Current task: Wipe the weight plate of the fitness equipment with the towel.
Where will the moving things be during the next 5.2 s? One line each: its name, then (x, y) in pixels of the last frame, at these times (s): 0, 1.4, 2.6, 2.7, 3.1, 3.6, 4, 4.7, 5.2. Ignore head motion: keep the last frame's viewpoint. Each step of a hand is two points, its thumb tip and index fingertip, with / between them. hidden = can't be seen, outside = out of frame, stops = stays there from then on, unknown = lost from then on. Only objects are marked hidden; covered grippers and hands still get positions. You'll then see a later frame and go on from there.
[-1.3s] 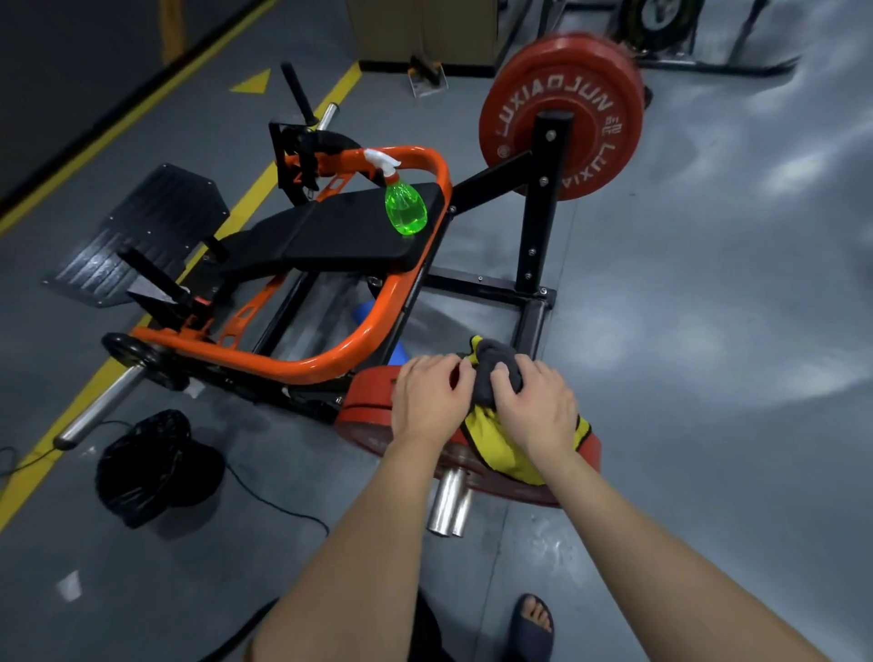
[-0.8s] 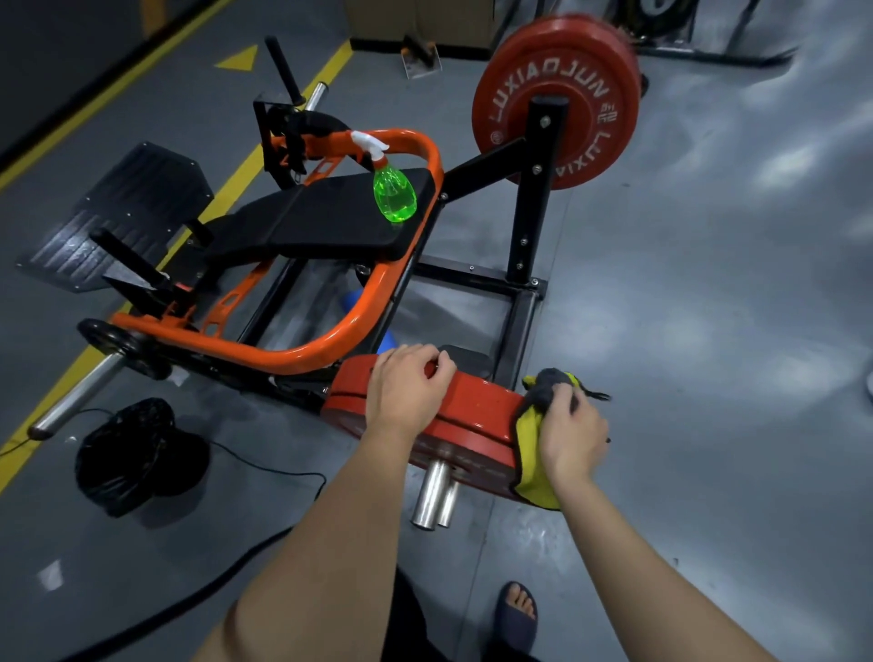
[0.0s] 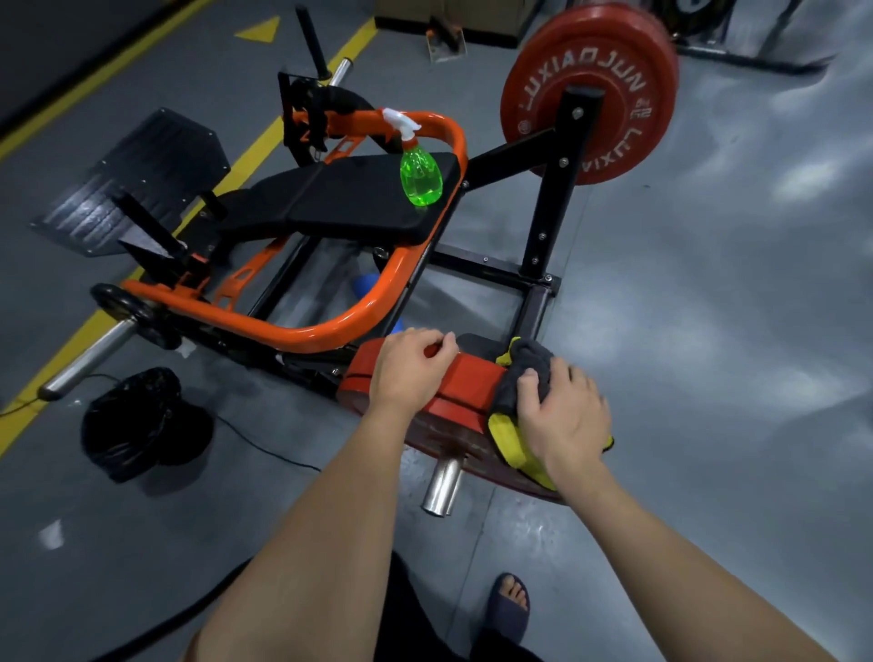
yellow and dark grey towel: (524, 410) (509, 376) (479, 378) (467, 376) (575, 440) (507, 390) (457, 380) (432, 235) (440, 253)
green spray bottle: (419, 171) (419, 171) (419, 171) (419, 171) (419, 171) (419, 171) (419, 171) (421, 160) (412, 217)
pair of red weight plates: (461, 410) (467, 413) (488, 428) (490, 427) (469, 412) (455, 422) stops
left hand: (448, 334)/(438, 366) (439, 355)/(440, 366) (420, 314)/(425, 329) (413, 310)/(427, 320) (445, 333)/(428, 356) (399, 329)/(399, 330) (386, 219)/(377, 229) (438, 143)/(377, 127) (432, 157)/(423, 169)
right hand: (533, 372)/(544, 374) (484, 338)/(500, 353) (439, 334)/(464, 347) (428, 333)/(448, 338) (614, 392)/(596, 408) (501, 343)/(515, 355) (437, 300)/(453, 325) (454, 198)/(451, 225) (474, 217)/(465, 247)

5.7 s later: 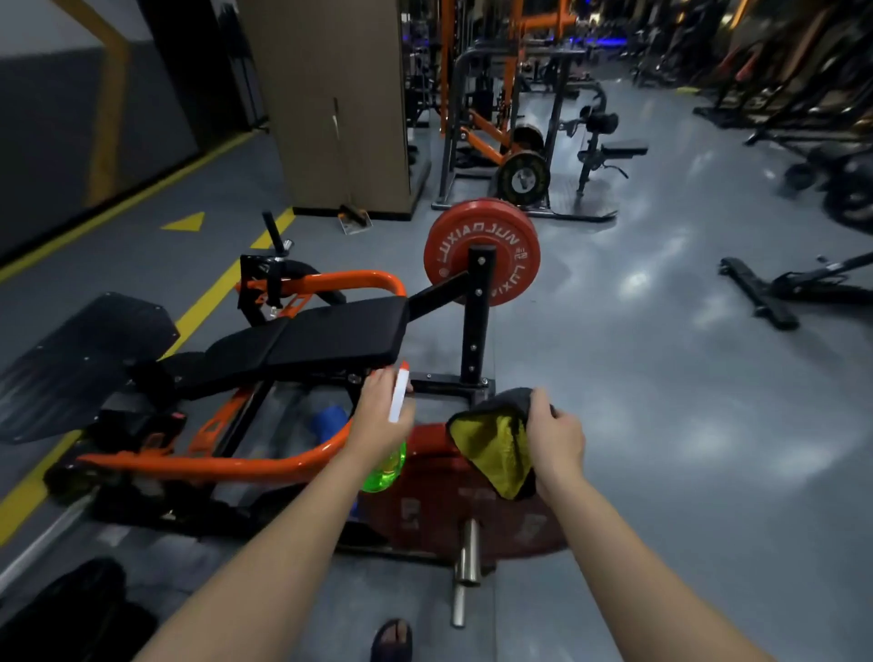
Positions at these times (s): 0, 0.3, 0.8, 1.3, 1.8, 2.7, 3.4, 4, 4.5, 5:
yellow and dark grey towel: (496, 442) (544, 566) (626, 639) (623, 624) (452, 484) (414, 350) (414, 352) (401, 343) (407, 379) (499, 514)
green spray bottle: (386, 457) (392, 646) outside outside (323, 517) (379, 318) stops
left hand: (404, 403)/(406, 394) (434, 585)/(439, 565) (427, 659)/(429, 641) (447, 619)/(442, 615) (332, 445)/(329, 452) (383, 285)/(370, 280) (392, 304)/(373, 284) (378, 320)/(349, 293) (366, 319)/(339, 306) (472, 436)/(463, 408)
right hand: (542, 391)/(533, 430) (600, 488)/(579, 528) (695, 583)/(670, 619) (687, 570)/(662, 603) (475, 414)/(475, 454) (439, 320)/(432, 341) (440, 326)/(434, 347) (425, 315)/(420, 338) (446, 342)/(434, 372) (553, 484)/(543, 500)

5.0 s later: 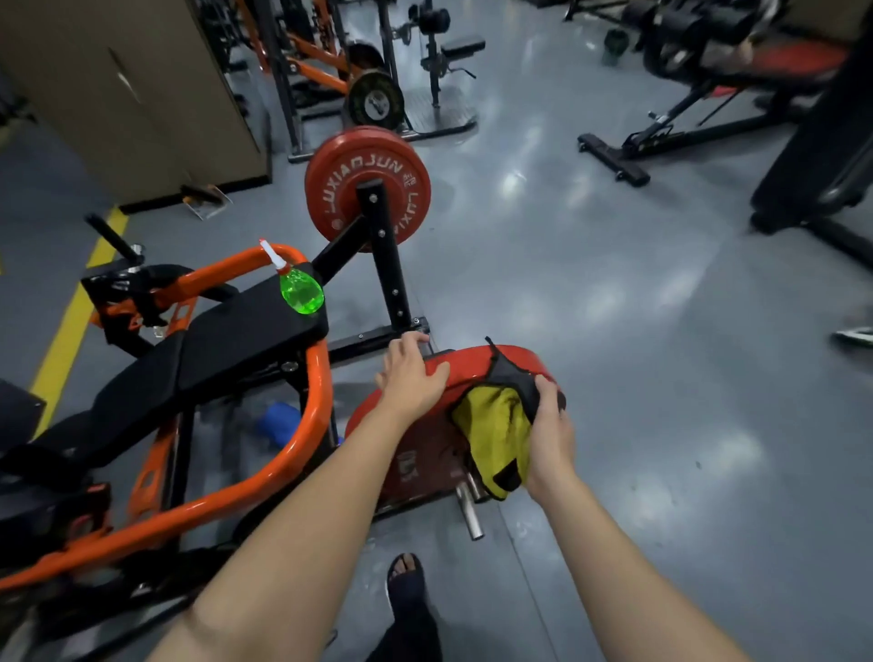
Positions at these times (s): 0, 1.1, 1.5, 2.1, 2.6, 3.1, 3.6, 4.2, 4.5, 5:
yellow and dark grey towel: (499, 423) (517, 418) (470, 433) (480, 434) (455, 430) (475, 420) (511, 416) (476, 425) (477, 422) (504, 418)
pair of red weight plates: (443, 426) (462, 406) (466, 405) (462, 404) (458, 404) (455, 401) (452, 403) (460, 403) (466, 391) (468, 394)
left hand: (446, 365)/(426, 344) (474, 363)/(459, 350) (475, 360)/(461, 351) (460, 363)/(448, 356) (442, 368)/(433, 361) (434, 371)/(426, 364) (426, 377)/(417, 369) (404, 379)/(396, 388) (461, 336)/(454, 345) (482, 349)/(467, 355)
right hand: (541, 374)/(529, 394) (561, 392)/(543, 391) (516, 399)/(510, 403) (523, 404)/(510, 409) (509, 396)/(501, 416) (515, 386)/(519, 403) (537, 369)/(543, 396) (490, 382)/(513, 395) (493, 379)/(513, 395) (547, 384)/(554, 406)

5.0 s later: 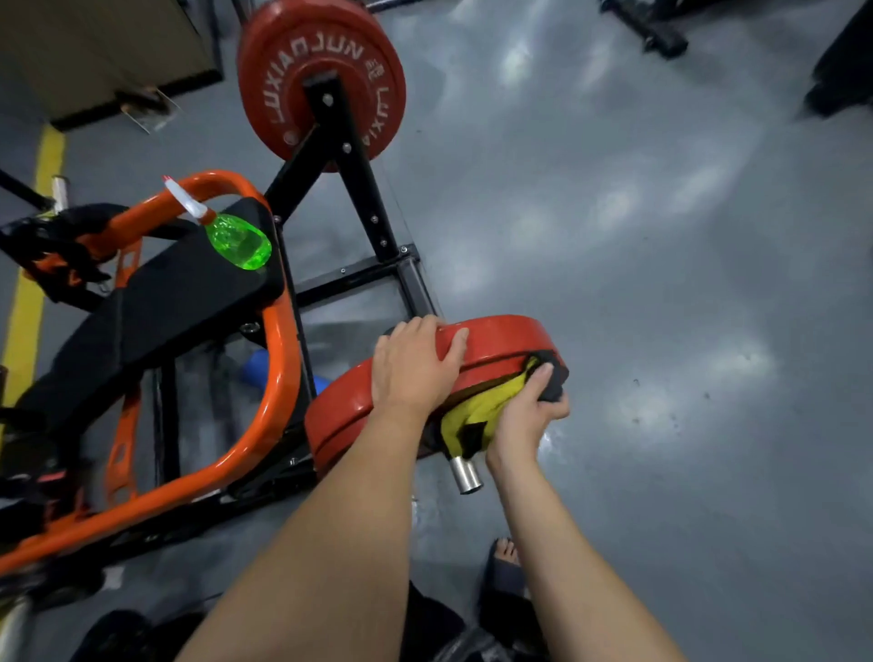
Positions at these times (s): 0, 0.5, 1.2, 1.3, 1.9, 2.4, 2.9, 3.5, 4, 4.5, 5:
yellow and dark grey towel: (491, 407) (445, 425) (469, 430) (501, 423) (475, 426) (487, 417) (485, 408) (472, 419) (424, 443) (484, 419) (414, 448)
left hand: (459, 328)/(442, 331) (465, 327)/(444, 332) (467, 334)/(443, 331) (467, 332)/(442, 331) (459, 331)/(440, 331) (463, 334)/(440, 329) (458, 337)/(436, 329) (446, 342)/(426, 333) (428, 349)/(411, 341) (372, 364)/(367, 365) (394, 326)/(381, 325)
right hand: (545, 368)/(554, 387) (458, 415)/(471, 407) (499, 408)/(511, 401) (531, 399)/(537, 393) (513, 401)/(514, 402) (531, 395)/(536, 401) (508, 387)/(535, 389) (518, 390)/(529, 397) (461, 411)/(477, 414) (516, 389)/(533, 395) (447, 415)/(464, 414)

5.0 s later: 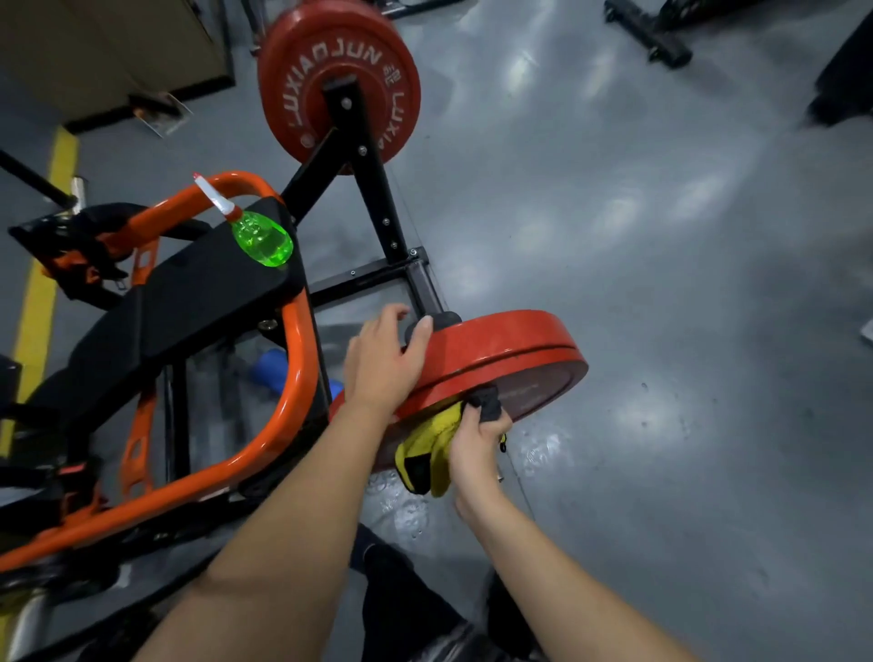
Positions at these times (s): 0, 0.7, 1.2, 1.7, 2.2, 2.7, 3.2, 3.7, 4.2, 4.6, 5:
yellow and dark grey towel: (439, 440) (473, 414) (529, 398) (546, 399) (502, 409) (464, 420) (446, 438) (454, 433) (511, 411) (520, 408) (476, 432)
left hand: (424, 318)/(410, 318) (465, 322)/(448, 339) (465, 322)/(449, 341) (462, 323)/(446, 339) (456, 325)/(441, 340) (449, 328)/(436, 342) (448, 327)/(436, 343) (438, 331)/(428, 345) (418, 341)/(408, 359) (399, 350)/(392, 367) (355, 370)/(356, 397)
right hand: (472, 406)/(487, 407) (504, 395)/(526, 396) (562, 369)/(570, 369) (569, 379)/(596, 372) (518, 386)/(545, 375) (488, 394)/(514, 380) (457, 429)/(481, 407) (464, 423)/(488, 410) (505, 399)/(529, 393) (551, 382)/(573, 380) (479, 420)/(500, 397)

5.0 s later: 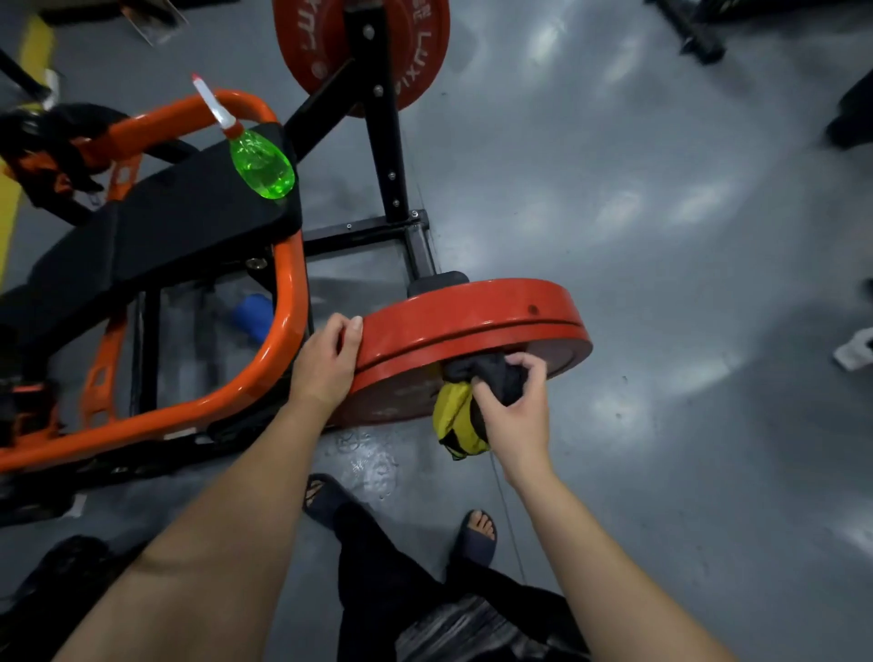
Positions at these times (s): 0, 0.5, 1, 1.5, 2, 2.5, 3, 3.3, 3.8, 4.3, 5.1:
yellow and dark grey towel: (475, 399) (471, 392) (534, 376) (552, 377) (501, 378) (468, 384) (539, 374) (410, 409) (472, 386) (513, 380) (427, 415)
left hand: (354, 318)/(350, 348) (477, 288)/(456, 293) (468, 289)/(449, 297) (461, 288)/(444, 296) (457, 290)/(442, 297) (447, 293)/(435, 301) (403, 304)/(398, 316) (345, 331)/(351, 346) (469, 292)/(448, 289) (466, 295)/(441, 297) (455, 295)/(434, 302)
right hand: (478, 387)/(504, 365) (472, 379)/(501, 368) (525, 366)/(553, 367) (545, 369)/(568, 372) (483, 375)/(519, 370) (455, 380)/(487, 374) (552, 361)/(577, 363) (417, 397)/(446, 385) (452, 382)/(483, 373) (508, 372)/(553, 361) (431, 410)/(456, 392)

